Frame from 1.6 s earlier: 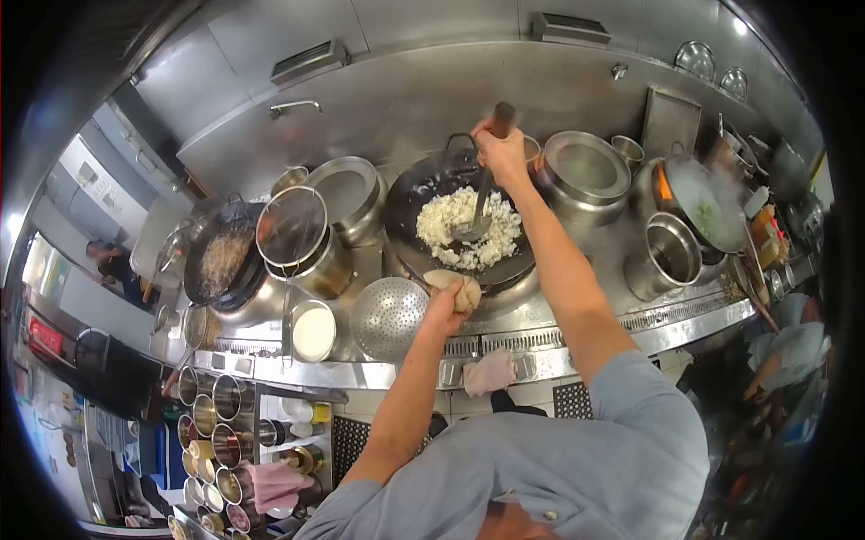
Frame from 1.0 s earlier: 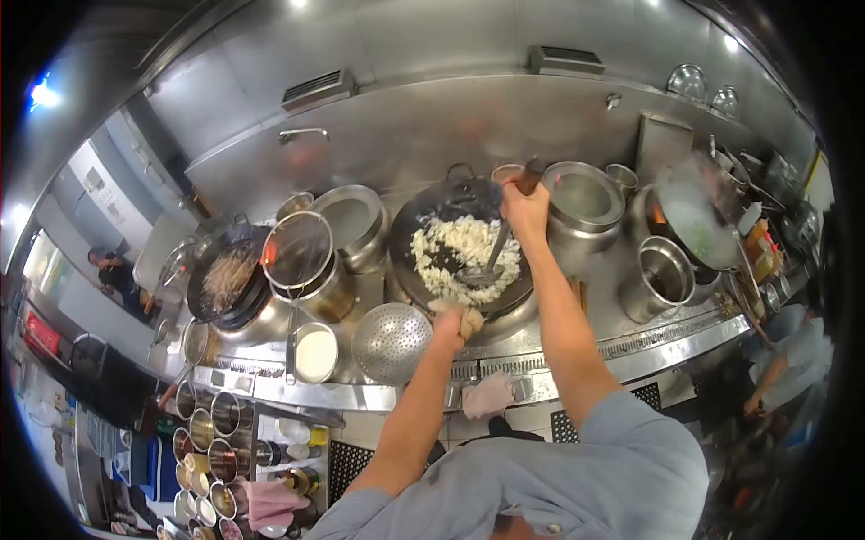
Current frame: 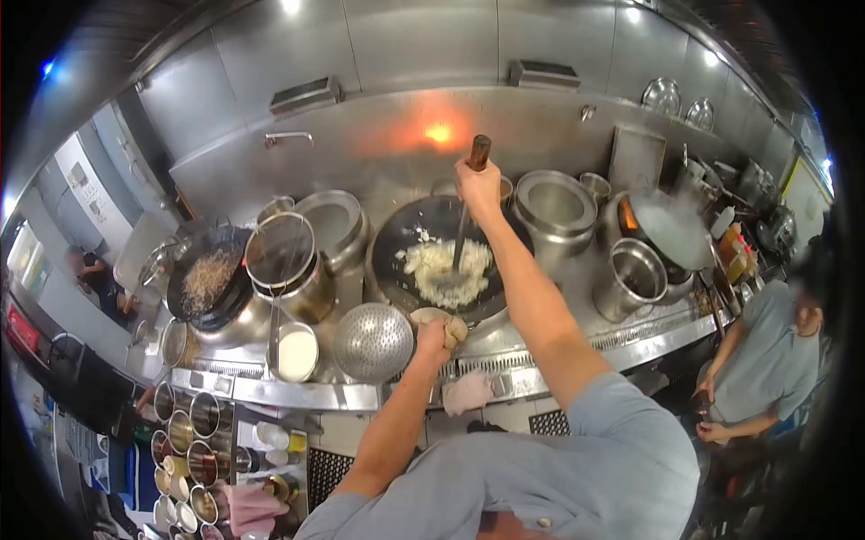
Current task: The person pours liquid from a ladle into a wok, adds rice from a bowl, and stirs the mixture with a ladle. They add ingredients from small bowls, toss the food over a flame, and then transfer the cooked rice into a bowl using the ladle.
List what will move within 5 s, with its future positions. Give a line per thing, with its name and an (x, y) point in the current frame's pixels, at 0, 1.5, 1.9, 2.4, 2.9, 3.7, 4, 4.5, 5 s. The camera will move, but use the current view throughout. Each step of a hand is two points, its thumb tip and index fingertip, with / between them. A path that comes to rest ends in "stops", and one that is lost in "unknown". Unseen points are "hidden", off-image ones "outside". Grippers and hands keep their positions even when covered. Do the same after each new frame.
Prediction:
black wok with fried rice: (439, 261) (446, 247) (442, 249) (465, 275) (461, 258) (454, 275) (449, 251) (451, 257) (445, 272)
metal ladle with wooden handle: (462, 227) (494, 196) (462, 203) (497, 220) (477, 226) (499, 204) (501, 227) (496, 209) (480, 194)
beige cloth: (443, 325) (435, 312) (434, 314) (446, 344) (434, 324) (442, 364) (429, 311) (443, 333) (444, 356)
left hand: (452, 330)/(452, 328) (436, 307)/(443, 304) (434, 306)/(440, 306) (445, 320)/(453, 320) (433, 324)/(439, 324) (442, 353)/(444, 347) (433, 306)/(437, 304) (441, 333)/(444, 329) (449, 337)/(449, 334)
right hand: (468, 155)/(469, 157) (486, 155)/(485, 155) (470, 154)/(471, 156) (508, 173)/(507, 175) (480, 154)/(477, 162) (500, 148)/(497, 150) (518, 177)/(517, 178) (512, 155)/(511, 158) (488, 131)/(488, 131)

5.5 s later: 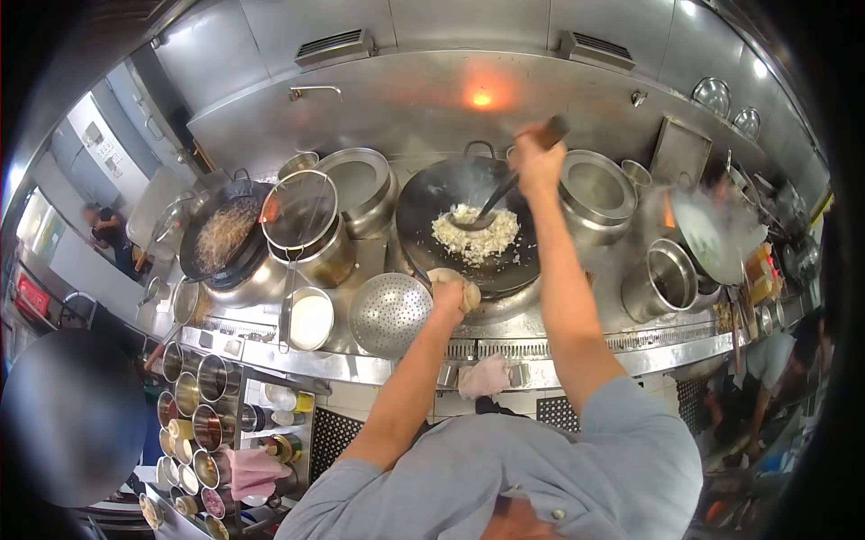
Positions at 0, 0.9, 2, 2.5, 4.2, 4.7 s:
black wok with fried rice: (472, 227) (470, 225) (470, 247) (478, 243) (483, 227) (481, 225)
metal ladle with wooden handle: (503, 188) (522, 196) (503, 174) (550, 168) (492, 317) hidden
beige cloth: (457, 286) (460, 290) (465, 334) (460, 328) (450, 300) outside
left hand: (461, 285)/(459, 282) (462, 282)/(467, 281) (468, 328)/(470, 322) (463, 315)/(461, 305) (466, 311)/(466, 300) outside
right hand: (516, 135)/(517, 133) (532, 141)/(530, 141) (512, 111)/(513, 112) (583, 101)/(583, 100) (528, 376)/(539, 348) outside

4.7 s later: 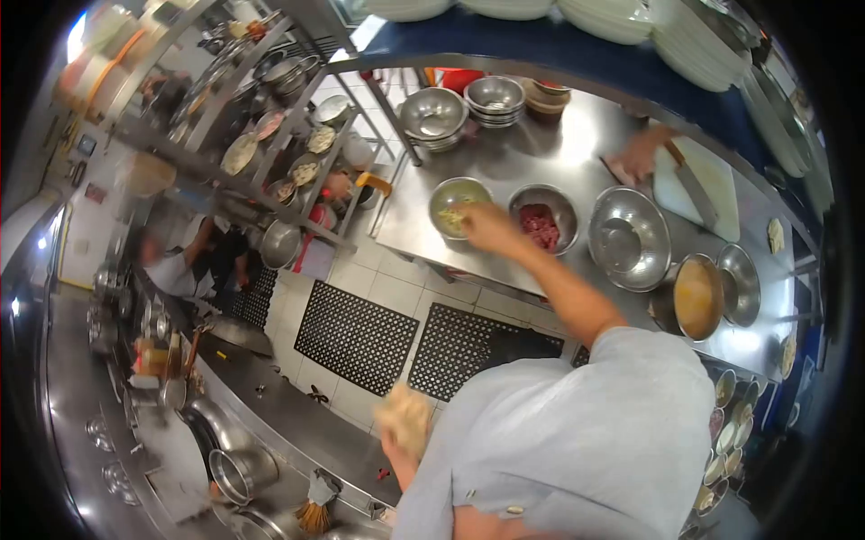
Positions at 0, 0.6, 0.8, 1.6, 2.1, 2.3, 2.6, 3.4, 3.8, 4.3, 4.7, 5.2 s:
beige cloth: (404, 416) (431, 309) (348, 464) (283, 525) (399, 268) (332, 435) outside outside outside outside outside outside
small steel bowl for chopped vegetables: (459, 208) (404, 271) (288, 487) (227, 501) (436, 211) hidden hidden hidden hidden hidden hidden hidden
left hand: (390, 417)/(403, 399) (436, 318)/(420, 304) (357, 469)/(336, 472) (280, 530)/(272, 519) (403, 272)/(379, 253) (331, 449)/(332, 418) outside outside outside outside outside outside
right hand: (461, 225)/(449, 210) (484, 313)/(474, 313) (442, 379)/(437, 381) (411, 427)/(404, 432) (441, 362)/(431, 365) (403, 407)/(391, 414) (359, 526)/(338, 536) outside outside outside outside outside

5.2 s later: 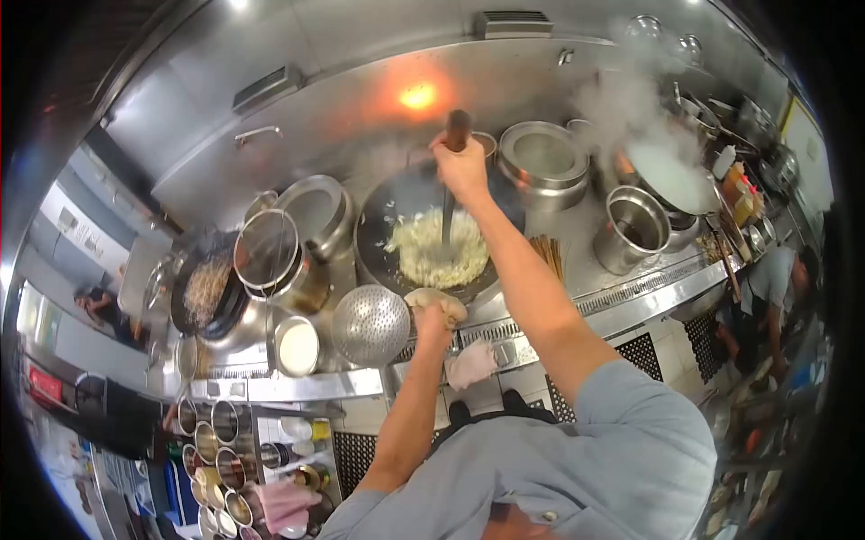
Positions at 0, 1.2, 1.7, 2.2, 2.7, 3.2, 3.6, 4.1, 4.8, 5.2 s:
black wok with fried rice: (432, 236) (418, 229) (418, 229) (418, 229) (428, 222) (440, 259) (440, 255) (430, 240) (428, 250) (433, 241)
metal ladle with wooden handle: (449, 202) (494, 268) (494, 268) (494, 268) (460, 248) (432, 162) (438, 165) (449, 201) (444, 194) (502, 159)
beige cloth: (438, 305) hidden hidden (477, 402) (441, 297) (463, 358) (457, 346) (438, 308) (442, 317) (435, 318)
left hand: (445, 315)/(448, 310) (572, 317)/(574, 317) (622, 356)/(624, 358) (452, 402)/(477, 383) (441, 286)/(448, 291) (449, 324)/(454, 326) (439, 323)/(447, 327) (445, 303)/(451, 310) (441, 297)/(444, 297) (437, 309)/(436, 304)
right hand: (440, 134)/(441, 136) (691, 326)/(701, 317) (676, 316)/(681, 311) (622, 334)/(607, 331) (452, 258)/(453, 254) (409, 105)/(406, 105) (406, 103)/(405, 104) (440, 137)/(439, 139) (440, 146)/(441, 150) (497, 98)/(497, 99)

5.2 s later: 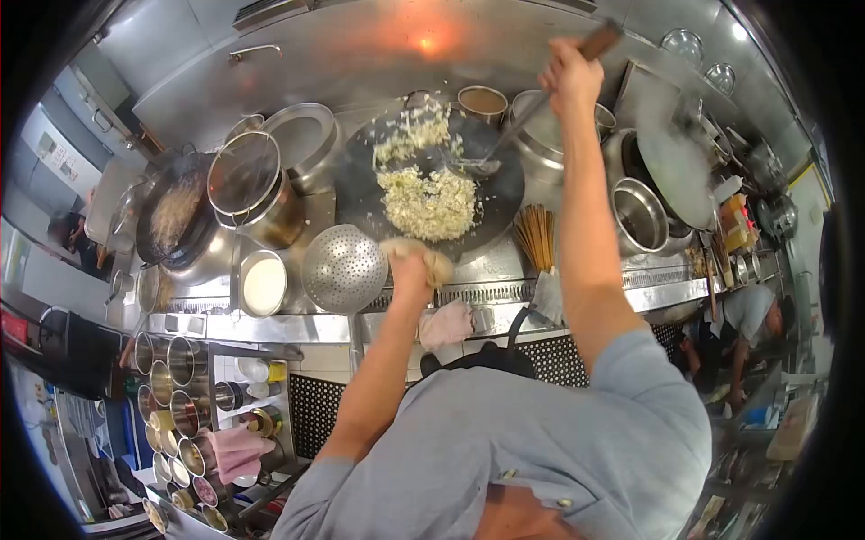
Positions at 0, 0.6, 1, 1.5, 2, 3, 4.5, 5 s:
black wok with fried rice: (428, 182) (427, 186) (426, 188) (430, 182) (427, 192) (433, 201) (428, 196) (432, 181)
metal ladle with wooden handle: (527, 113) (483, 104) (453, 99) (510, 96) (466, 141) (495, 98) (467, 101) (486, 99)
beige cloth: (420, 261) (430, 278) (437, 289) (429, 271) (446, 266) (431, 301) (433, 295) (424, 266)

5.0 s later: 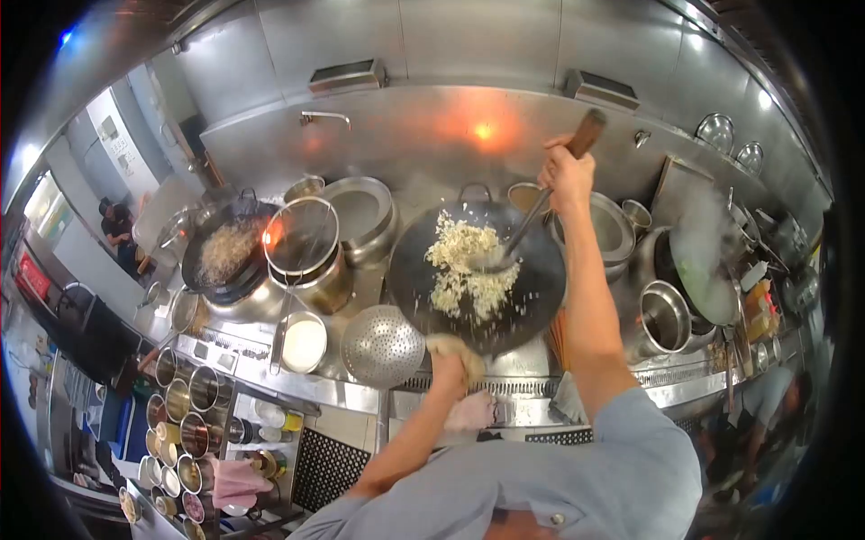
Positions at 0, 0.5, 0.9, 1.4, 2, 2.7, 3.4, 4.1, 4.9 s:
black wok with fried rice: (476, 277) (465, 266) (477, 287) (470, 286) (476, 307) (472, 259) (472, 261) (473, 271) (471, 300)
metal ladle with wooden handle: (534, 212) (500, 223) (531, 242) (511, 243) (528, 215) (503, 249) (526, 227) (532, 253) (510, 208)
beige cloth: (458, 358) (456, 330) (474, 368) (469, 345) (467, 402) (454, 328) (454, 331) (468, 341) (468, 397)
left hand: (463, 351)/(457, 339) (456, 326)/(457, 325) (478, 346)/(485, 349) (473, 342)/(482, 351) (472, 376)/(480, 375) (453, 317)/(460, 319) (458, 326)/(454, 326) (470, 338)/(474, 341) (471, 371)/(478, 369)
right hand: (547, 151)/(546, 151) (503, 169)/(502, 169) (563, 198)/(563, 198) (532, 169)/(534, 171) (536, 149)/(535, 152) (511, 213)/(508, 214) (516, 191)/(513, 192) (553, 209)/(553, 210) (524, 149)/(523, 152)

